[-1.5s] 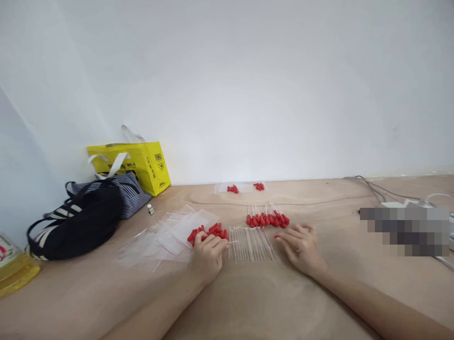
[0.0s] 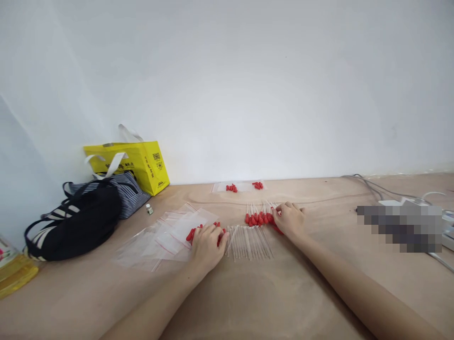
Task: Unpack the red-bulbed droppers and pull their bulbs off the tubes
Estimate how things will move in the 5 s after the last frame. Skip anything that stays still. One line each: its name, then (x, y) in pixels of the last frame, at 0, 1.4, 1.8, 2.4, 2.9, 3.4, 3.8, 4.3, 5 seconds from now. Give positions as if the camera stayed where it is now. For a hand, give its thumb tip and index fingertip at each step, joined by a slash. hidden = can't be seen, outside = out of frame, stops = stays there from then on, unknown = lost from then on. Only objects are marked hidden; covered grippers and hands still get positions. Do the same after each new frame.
red rubber bulb: (279, 217) (251, 259) (254, 259) (279, 239) (293, 233) hidden hidden hidden hidden
clear dropper tube: (274, 208) (242, 259) (242, 258) (232, 247) (230, 231) hidden hidden hidden hidden
red rubber bulb: hidden hidden hidden hidden hidden (247, 219) (247, 219) (244, 227) (239, 241)
left hand: (227, 233)/(222, 242) (237, 254)/(238, 260) (241, 256)/(239, 259) (228, 247)/(230, 249) (225, 230)/(227, 229) (228, 230)/(228, 229) (243, 223)/(241, 225) (265, 220)/(264, 219) (229, 246)/(236, 245)
right hand: (275, 210)/(277, 213) (259, 261)/(255, 264) (252, 262)/(250, 258) (275, 238)/(271, 235) (289, 233)/(287, 234) (276, 248)/(281, 254) (271, 238)/(276, 246) (277, 234)/(281, 242) (261, 244)/(260, 238)

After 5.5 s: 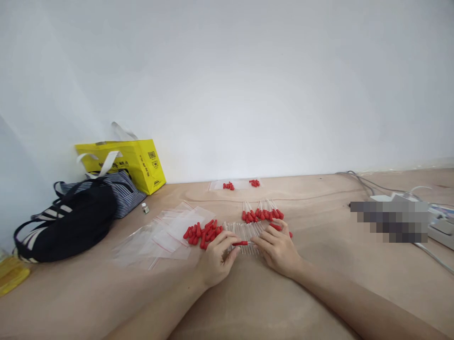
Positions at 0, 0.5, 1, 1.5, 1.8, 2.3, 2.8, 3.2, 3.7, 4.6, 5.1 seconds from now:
red rubber bulb: (240, 244) (242, 253) (205, 220) (193, 228) (205, 226) hidden hidden hidden hidden hidden hidden
clear dropper tube: (253, 243) (251, 253) (260, 227) (256, 231) (255, 235) hidden hidden hidden hidden hidden hidden
red rubber bulb: hidden hidden hidden hidden (244, 217) (246, 215) (228, 234) (236, 246) (237, 252) (207, 220) hidden
clear dropper tube: hidden hidden hidden hidden (244, 207) (245, 206) (244, 223) (246, 245) (246, 252) (260, 227) hidden
left hand: (238, 247)/(243, 243) (234, 251)/(239, 256) (204, 227)/(209, 218) (202, 223)/(199, 221) (214, 220)/(213, 221) (254, 217)/(246, 221) (226, 235)/(226, 238) (236, 249)/(237, 245) (234, 250)/(235, 255) (200, 224)/(204, 223) (239, 214)/(238, 216)
right hand: (255, 244)/(251, 243) (260, 249)/(257, 252) (267, 237)/(256, 225) (264, 237)/(252, 232) (257, 236)/(252, 239) (269, 228)/(267, 232) (263, 236)/(256, 224) (253, 246)/(246, 245) (254, 251)/(251, 254) (269, 234)/(257, 231) (264, 233)/(258, 233)

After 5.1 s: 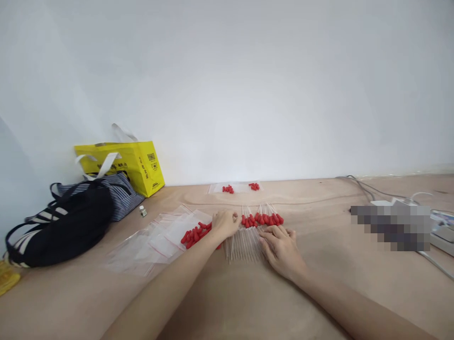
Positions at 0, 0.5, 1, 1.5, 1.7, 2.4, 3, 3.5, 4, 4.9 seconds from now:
red rubber bulb: hidden hidden (234, 252) (238, 252) (239, 256) (239, 264) (199, 229) (212, 230) hidden hidden
clear dropper tube: hidden hidden (243, 251) (244, 252) (245, 256) (247, 264) (267, 231) (267, 237) hidden hidden
red rubber bulb: hidden hidden hidden hidden hidden hidden (246, 223) (246, 223) (243, 231) (236, 249)
clear dropper tube: hidden hidden hidden hidden hidden hidden hidden (245, 213) (245, 224) (246, 249)
right hand: (263, 239)/(258, 239) (266, 238)/(262, 241) (248, 255)/(242, 246) (249, 250)/(243, 252) (251, 254)/(247, 259) (256, 259)/(255, 262) (276, 237)/(264, 233) (273, 235)/(265, 235) (276, 232)/(270, 232) (248, 250)/(241, 247)

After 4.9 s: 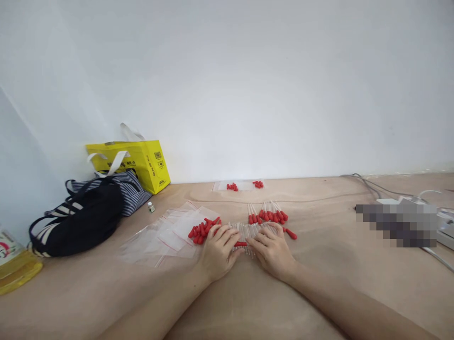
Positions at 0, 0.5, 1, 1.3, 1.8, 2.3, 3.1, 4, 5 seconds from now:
red rubber bulb: (240, 244) (244, 250) (213, 224) (204, 223) hidden hidden hidden hidden hidden
clear dropper tube: (250, 244) (252, 250) (273, 222) (269, 227) (270, 234) hidden hidden hidden hidden
red rubber bulb: hidden hidden hidden (250, 220) (250, 220) (247, 229) (239, 248) (242, 253) (190, 222)
clear dropper tube: hidden hidden hidden hidden (249, 209) (249, 222) (250, 247) (250, 254) (267, 229)
left hand: (242, 247)/(243, 239) (242, 248)/(242, 251) (219, 231)/(225, 226) (205, 223)/(209, 216) (230, 227)/(230, 222) (262, 213)/(258, 217) (238, 248)/(237, 247) (239, 250)/(239, 253) (199, 221)/(198, 221)
right hand: (252, 244)/(246, 241) (257, 249)/(253, 253) (281, 227)/(270, 220) (279, 232)/(266, 226) (275, 234)/(270, 237) (282, 225)/(277, 226) (259, 245)/(248, 242) (260, 251)/(257, 253) (273, 233)/(266, 232)

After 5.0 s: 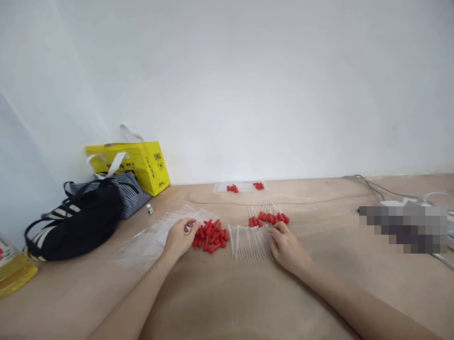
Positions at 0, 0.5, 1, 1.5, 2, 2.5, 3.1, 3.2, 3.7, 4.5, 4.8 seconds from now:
red rubber bulb: (190, 225) (210, 216) hidden hidden hidden hidden hidden hidden hidden hidden hidden
red rubber bulb: (251, 223) (251, 223) (251, 223) (245, 234) (237, 248) (244, 254) (245, 266) (241, 262) (195, 226) (207, 224) hidden
clear dropper tube: hidden hidden (250, 211) (249, 226) (248, 247) (251, 254) (253, 266) (253, 263) (273, 229) (279, 237) hidden
left hand: (199, 224)/(198, 224) (211, 215)/(209, 219) (237, 214)/(234, 215) (250, 213)/(246, 216) (236, 248)/(235, 250) (243, 256)/(245, 253) (243, 263)/(243, 265) (234, 259)/(235, 262) (196, 227)/(200, 219) (215, 220)/(215, 219) (255, 217)/(249, 219)
right hand: (274, 236)/(268, 235) (276, 233)/(272, 232) (281, 227)/(278, 226) (283, 225)/(279, 226) (255, 251)/(248, 238) (258, 254)/(250, 254) (260, 263)/(255, 264) (268, 257)/(263, 259) (282, 238)/(267, 230) (285, 228)/(279, 227) (288, 227)/(283, 229)

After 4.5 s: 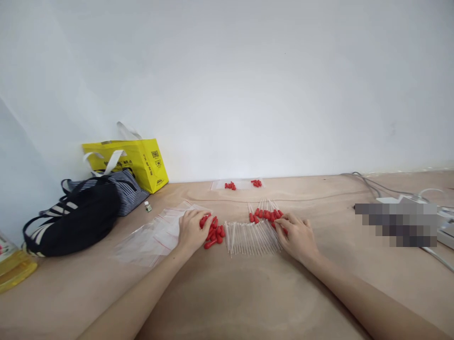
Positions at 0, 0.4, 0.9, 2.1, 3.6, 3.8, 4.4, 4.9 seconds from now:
red rubber bulb: (251, 218) (252, 217) (255, 220) (238, 243) (196, 221) (195, 225) hidden hidden
clear dropper tube: (250, 208) hidden hidden (245, 244) (272, 229) (271, 233) hidden hidden
left hand: (211, 217)/(212, 216) (252, 214)/(245, 216) (260, 218)/(254, 217) (239, 244)/(241, 239) (202, 224)/(201, 220) (203, 225)/(201, 225) (244, 216)/(244, 214) (254, 213)/(244, 204)
right hand: (280, 224)/(274, 224) (283, 224)/(278, 225) (281, 229)/(283, 239) (251, 241)/(246, 244) (278, 232)/(270, 231) (275, 233)/(272, 236) (267, 247)/(267, 252) (268, 245)/(268, 250)

